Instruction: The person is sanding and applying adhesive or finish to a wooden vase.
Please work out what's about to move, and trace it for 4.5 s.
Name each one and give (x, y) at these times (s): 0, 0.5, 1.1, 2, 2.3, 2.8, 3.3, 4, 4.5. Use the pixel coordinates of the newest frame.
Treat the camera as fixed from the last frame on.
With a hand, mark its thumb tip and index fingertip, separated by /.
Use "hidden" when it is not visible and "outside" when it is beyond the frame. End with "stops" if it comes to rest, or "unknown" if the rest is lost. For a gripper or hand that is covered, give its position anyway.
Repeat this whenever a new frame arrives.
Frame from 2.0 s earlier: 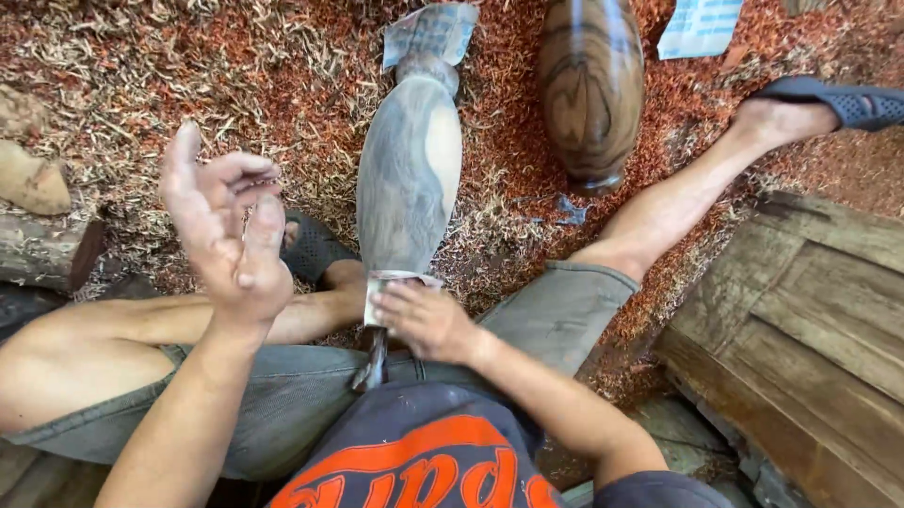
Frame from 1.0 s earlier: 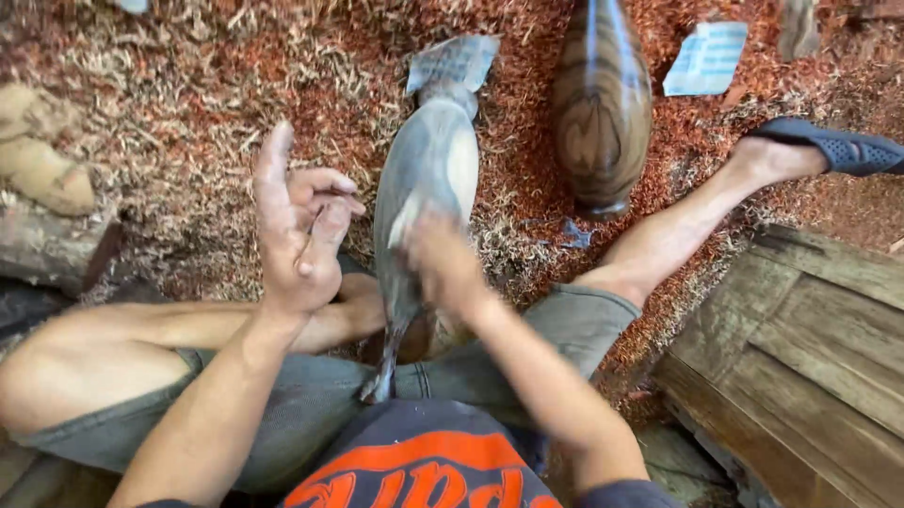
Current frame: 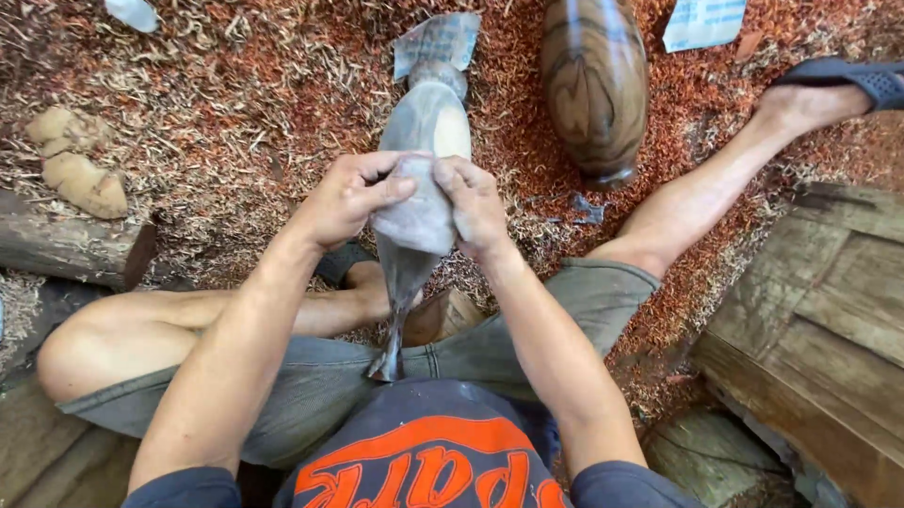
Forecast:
dusty grey wooden vase: (421, 148) (424, 179) (464, 197) (465, 189) (462, 191) (464, 193) (459, 178) (462, 190) (467, 188)
folded sandpaper piece: (417, 205) (405, 241) (420, 124) (414, 132) (413, 160) (395, 148) (425, 180) (408, 117) (413, 134)
left hand: (408, 186)/(420, 150) (420, 269)/(433, 234) (462, 182)/(456, 152) (458, 175)/(450, 145) (467, 188)/(454, 155) (473, 185)/(417, 137) (503, 221)/(447, 158) (481, 175)/(444, 125) (491, 190)/(438, 132)
right hand: (440, 168)/(421, 172) (402, 321)/(403, 288) (470, 315)/(469, 295) (470, 310)/(470, 296) (470, 308)/(469, 291) (473, 309)/(473, 299) (473, 311)/(473, 303) (469, 311)/(466, 296) (470, 311)/(469, 304)

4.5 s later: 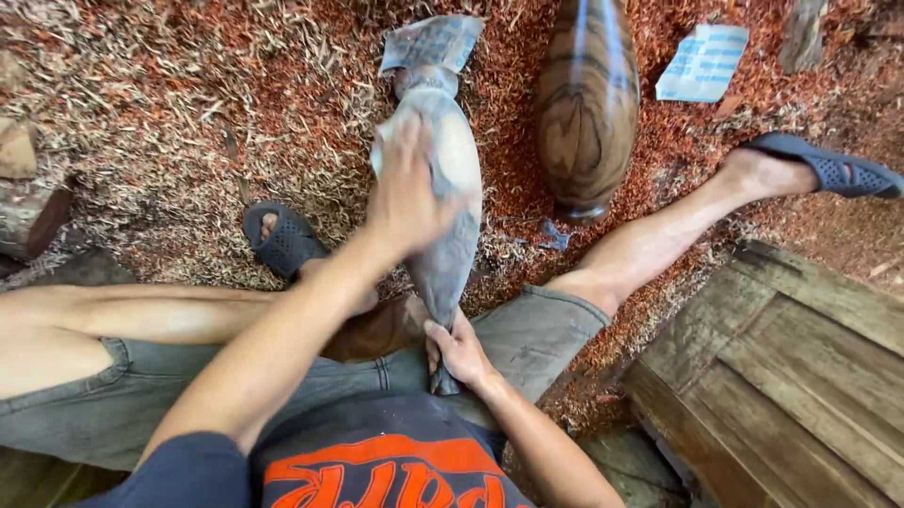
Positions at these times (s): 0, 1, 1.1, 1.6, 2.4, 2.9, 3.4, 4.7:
dusty grey wooden vase: (444, 205) (435, 191) (433, 188) (436, 211) (430, 184) (430, 202) (428, 201) (428, 186)
folded sandpaper piece: (394, 141) (455, 263) (448, 222) (415, 130) (433, 186) (414, 103) (428, 118) (436, 177)
left hand: (469, 214)/(421, 143) (468, 299)/(465, 225) (463, 269)/(465, 202) (450, 240)/(458, 173) (473, 240)/(466, 190) (449, 179)/(447, 143) (473, 215)/(453, 147) (462, 245)/(458, 175)
right hand: (429, 325)/(428, 318) (433, 331)/(432, 305) (431, 330)/(431, 308) (427, 328)/(426, 309) (411, 317)/(421, 296) (398, 317)/(411, 299) stops

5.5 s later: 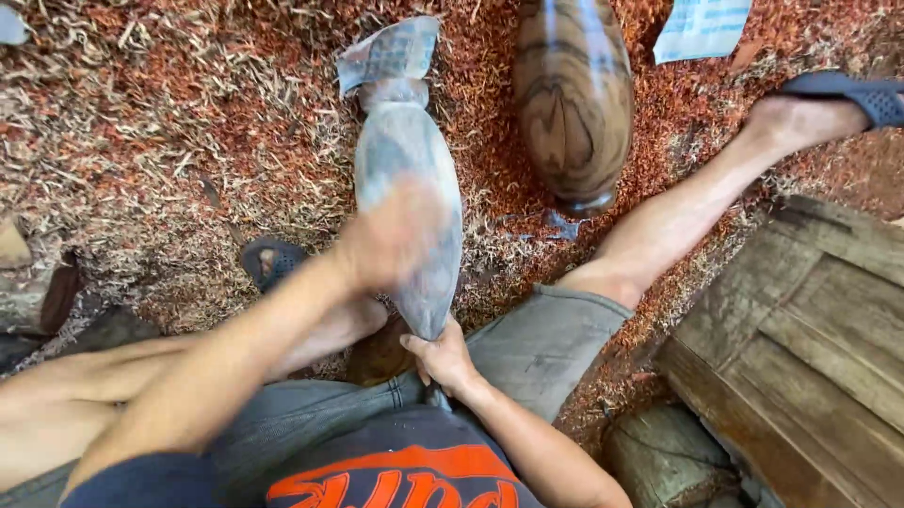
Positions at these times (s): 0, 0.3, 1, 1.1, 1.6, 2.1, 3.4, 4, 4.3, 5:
folded sandpaper piece: (410, 193) (377, 133) (411, 255) (396, 205) (383, 139) (382, 109) (391, 115) (424, 294) (386, 121) (426, 235)
left hand: (431, 241)/(445, 213) (428, 231)/(429, 186) (448, 303)/(425, 231) (444, 263)/(418, 195) (444, 222)/(413, 158) (457, 210)/(434, 145) (448, 201)/(435, 148) (434, 319)/(446, 268) (424, 206)/(430, 172) (453, 280)/(451, 213)
right hand: (406, 336)/(414, 319) (405, 339)/(413, 328) (412, 335)/(413, 316) (409, 335)/(413, 322) (407, 335)/(416, 331) (405, 339)/(415, 335) (412, 348)/(420, 337) (411, 357)/(415, 344) (413, 344)/(418, 334) (430, 337)/(440, 341)

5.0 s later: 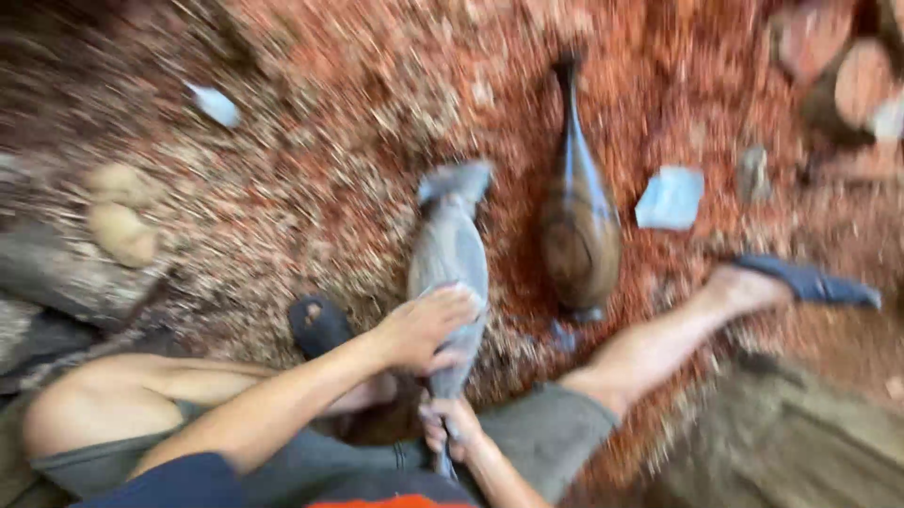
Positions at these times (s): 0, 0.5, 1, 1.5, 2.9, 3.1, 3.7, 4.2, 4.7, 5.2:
dusty grey wooden vase: (448, 279) (453, 295) (452, 293) (439, 297) (436, 280) (436, 293) (440, 268) (440, 272) (440, 290) (441, 289)
folded sandpaper piece: (455, 299) (454, 230) (455, 213) (435, 251) (451, 337) (436, 216) (438, 279) (439, 287) (458, 225) (455, 222)
left hand: (469, 340)/(477, 286) (490, 297)/(483, 269) (486, 280)/(477, 249) (457, 290)/(458, 260) (452, 337)/(467, 312) (454, 278)/(464, 252) (466, 322)/(458, 269) (449, 309)/(460, 277) (448, 284)/(471, 268) (453, 276)/(475, 256)
right hand: (429, 403)/(438, 409) (431, 383)/(445, 392) (429, 378)/(441, 389) (407, 399)/(413, 400) (409, 386)/(414, 381) (409, 391)/(416, 383) (409, 392)/(419, 394) (409, 394)/(418, 396) (407, 400)/(416, 405) (407, 401)/(416, 406)

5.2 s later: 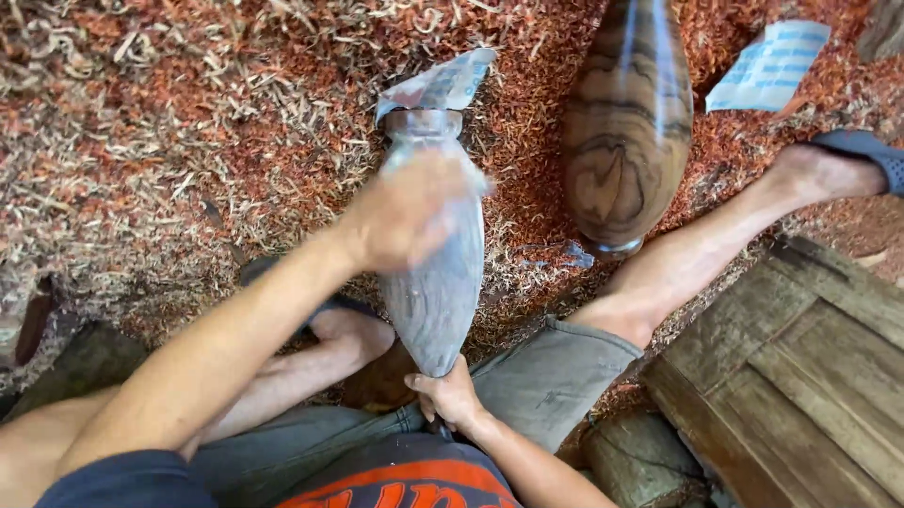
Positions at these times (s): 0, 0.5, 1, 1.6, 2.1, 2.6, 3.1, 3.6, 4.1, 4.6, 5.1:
dusty grey wooden vase: (432, 254) (429, 236) (435, 268) (445, 238) (434, 211) (433, 159) (438, 166) (432, 154) (428, 152) (427, 151) (431, 161)
folded sandpaper piece: (441, 169) (446, 278) (430, 310) (459, 303) (436, 178) (437, 239) (404, 125) (436, 167) (467, 271) (461, 258) (403, 128)
left hand: (447, 254)/(475, 221) (444, 300)/(471, 278) (444, 329)/(462, 297) (445, 302)/(473, 283) (446, 263)/(468, 240) (455, 261)/(465, 223) (449, 211)/(455, 163) (460, 232)/(468, 186) (463, 273)/(480, 234) (448, 267)/(470, 239) (440, 218)/(456, 186)
right hand: (410, 380)/(421, 383) (412, 375)/(422, 376) (425, 381)/(433, 374) (451, 337)/(455, 315) (448, 315)/(451, 295) (448, 283)/(452, 270) (448, 283)/(457, 261) (448, 283)/(455, 265) (447, 273)/(451, 260) (442, 280)/(442, 261) (441, 281)/(445, 268)

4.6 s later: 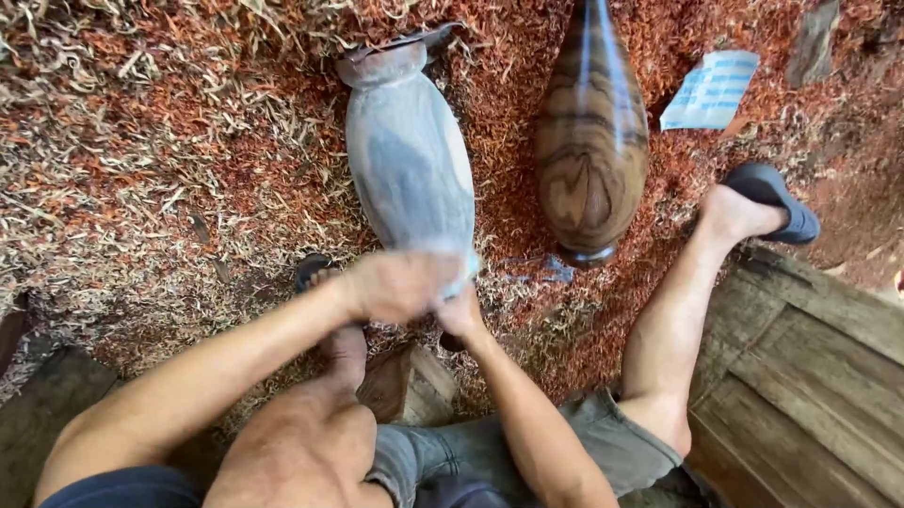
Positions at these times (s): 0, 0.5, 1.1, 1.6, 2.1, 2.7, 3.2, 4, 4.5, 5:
dusty grey wooden vase: (411, 167) (415, 175) (413, 175) (413, 175) (413, 175) (416, 187) (412, 181) (425, 176) (427, 185) (423, 178)
folded sandpaper piece: (445, 265) (389, 141) (275, 93) (197, 169) (190, 181) (260, 166) (411, 226) (429, 159) (401, 120) (400, 147)
left hand: (433, 275)/(453, 247) (425, 225)/(439, 195) (311, 190)/(321, 123) (244, 202)/(196, 156) (225, 201)/(195, 158) (273, 195)/(256, 141) (430, 258)/(449, 225) (452, 216)/(460, 184) (435, 224)/(450, 196) (434, 244)/(455, 212)
right hand: (428, 296)/(427, 279) (427, 298)/(430, 285) (427, 292)/(480, 250) (330, 159)/(394, 95) (410, 287)/(377, 254) (435, 332)/(412, 305) (422, 308)/(447, 276) (433, 300)/(455, 266) (433, 297)/(442, 279) (433, 299)/(443, 280)

